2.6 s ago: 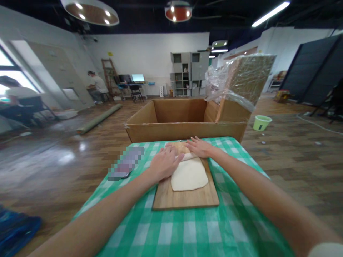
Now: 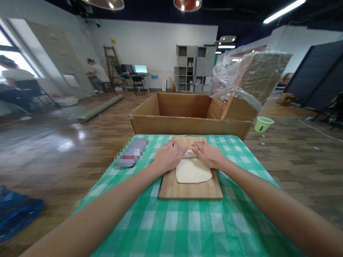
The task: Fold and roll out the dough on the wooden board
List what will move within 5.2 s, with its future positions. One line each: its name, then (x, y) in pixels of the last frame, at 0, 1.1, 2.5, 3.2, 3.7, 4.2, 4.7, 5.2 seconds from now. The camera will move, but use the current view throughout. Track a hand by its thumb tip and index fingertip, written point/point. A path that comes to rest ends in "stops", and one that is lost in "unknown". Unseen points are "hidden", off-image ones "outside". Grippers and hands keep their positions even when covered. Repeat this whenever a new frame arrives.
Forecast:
wooden rolling pin: (190, 154) (188, 164) (195, 180) (195, 190) (195, 185) (187, 158) (193, 146) (198, 145)
left hand: (186, 150)/(183, 146) (187, 166)/(183, 159) (196, 179)/(188, 160) (198, 219)/(192, 180) (195, 202)/(192, 172) (187, 143)/(184, 144) (165, 138)/(166, 136) (187, 166)/(177, 160)

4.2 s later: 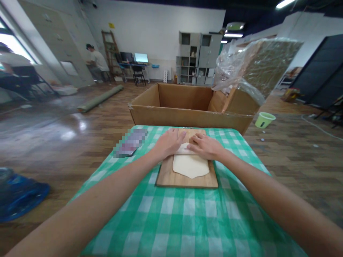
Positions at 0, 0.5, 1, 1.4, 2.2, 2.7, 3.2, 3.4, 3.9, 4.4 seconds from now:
wooden rolling pin: (185, 150) (192, 138) (196, 137) (204, 133) (190, 151) (190, 155) (190, 147) (191, 144) (190, 155) (192, 146)
left hand: (185, 135)/(182, 136) (164, 129)/(164, 127) (184, 157)/(175, 151) (186, 156)/(176, 141) (171, 145)/(173, 137) (187, 151)/(185, 140) (185, 138)/(185, 133) (187, 136)/(185, 130) (188, 158)/(184, 145) (190, 140)/(186, 134)
right hand: (188, 147)/(191, 143) (196, 146)/(201, 148) (197, 153)/(203, 152) (197, 144)/(203, 143) (197, 157)/(206, 160) (195, 154)/(197, 149) (196, 140)/(194, 138) (196, 136)/(194, 133) (194, 156)/(199, 145) (194, 138)/(197, 132)

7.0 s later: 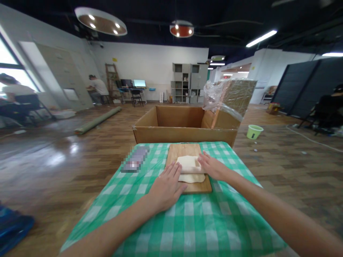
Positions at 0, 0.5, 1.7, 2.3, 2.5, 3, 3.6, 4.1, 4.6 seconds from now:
flat sheet of dough: (190, 168) (189, 173) (190, 171) (190, 174) (190, 174) (191, 170) (189, 171) (190, 173) (186, 152)
wooden rolling pin: (190, 170) (188, 170) (192, 185) (189, 168) (190, 170) (192, 181) (187, 182) (218, 163) (214, 162)
right hand: (200, 164)/(197, 160) (197, 164)/(195, 163) (199, 205)/(199, 177) (195, 164)/(193, 161) (195, 166)/(194, 159) (197, 192)/(198, 170) (208, 183)/(204, 179) (225, 170)/(229, 175) (192, 151)/(192, 145)

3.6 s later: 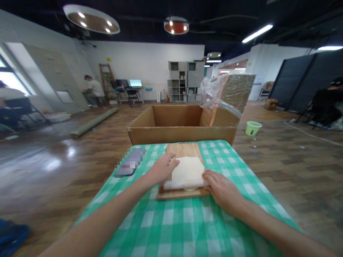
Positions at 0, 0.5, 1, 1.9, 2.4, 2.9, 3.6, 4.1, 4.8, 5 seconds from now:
flat sheet of dough: (188, 172) (189, 174) (183, 152) (184, 172) (182, 173) stops
wooden rolling pin: (185, 184) (218, 162) (212, 161) stops
left hand: (178, 162)/(178, 158) (188, 165)/(180, 160) (181, 144)/(177, 145) (182, 165)/(182, 156) (180, 168)/(180, 157) (181, 179)/(182, 159) (181, 179)/(181, 158) (181, 173)/(181, 158) (180, 170)/(180, 157) (179, 168)/(180, 157)
right hand: (208, 185)/(204, 180) (225, 170)/(230, 175) (191, 152)/(190, 145) (184, 166)/(180, 155) (180, 171)/(181, 157) (182, 183)/(180, 157) (182, 180)/(181, 157) (182, 174)/(181, 157) stops

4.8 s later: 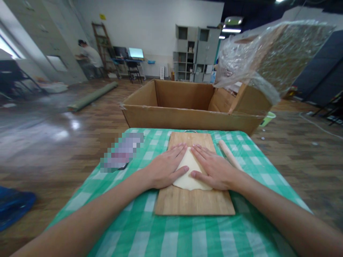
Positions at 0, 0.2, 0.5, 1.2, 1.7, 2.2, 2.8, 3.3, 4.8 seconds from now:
flat sheet of dough: (190, 168) (189, 169) (191, 169) (193, 174) (194, 179) (192, 167) (192, 171) (198, 167) (193, 166)
wooden rolling pin: (233, 161) (233, 161) (233, 161) (233, 161) (233, 161) (233, 161) (233, 161) (233, 161) (192, 154)
left hand: (189, 169)/(188, 150) (187, 167)/(188, 149) (179, 154)/(181, 147) (189, 149)/(186, 147) (190, 150)/(185, 157) (184, 152)/(185, 141) (191, 167)/(192, 149) (193, 168)/(191, 149) (187, 148)/(185, 141)
right hand: (191, 176)/(191, 150) (191, 172)/(191, 150) (201, 154)/(200, 148) (197, 153)/(199, 150) (193, 155)/(196, 156) (200, 152)/(198, 140) (193, 164)/(191, 149) (205, 144)/(204, 138) (199, 149)/(200, 147)

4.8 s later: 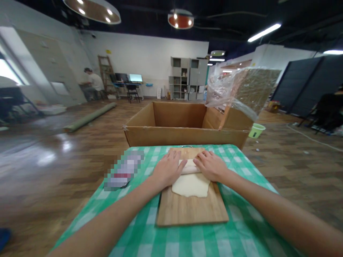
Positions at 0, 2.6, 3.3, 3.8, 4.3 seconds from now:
wooden rolling pin: (189, 169) (190, 166) (190, 157) (192, 162) (193, 160)
left hand: (185, 163)/(183, 157) (183, 161)/(183, 158) (183, 149)/(186, 146) (188, 157)/(187, 153) (190, 154)/(188, 153)
right hand: (195, 163)/(197, 162) (192, 170)/(197, 155) unknown

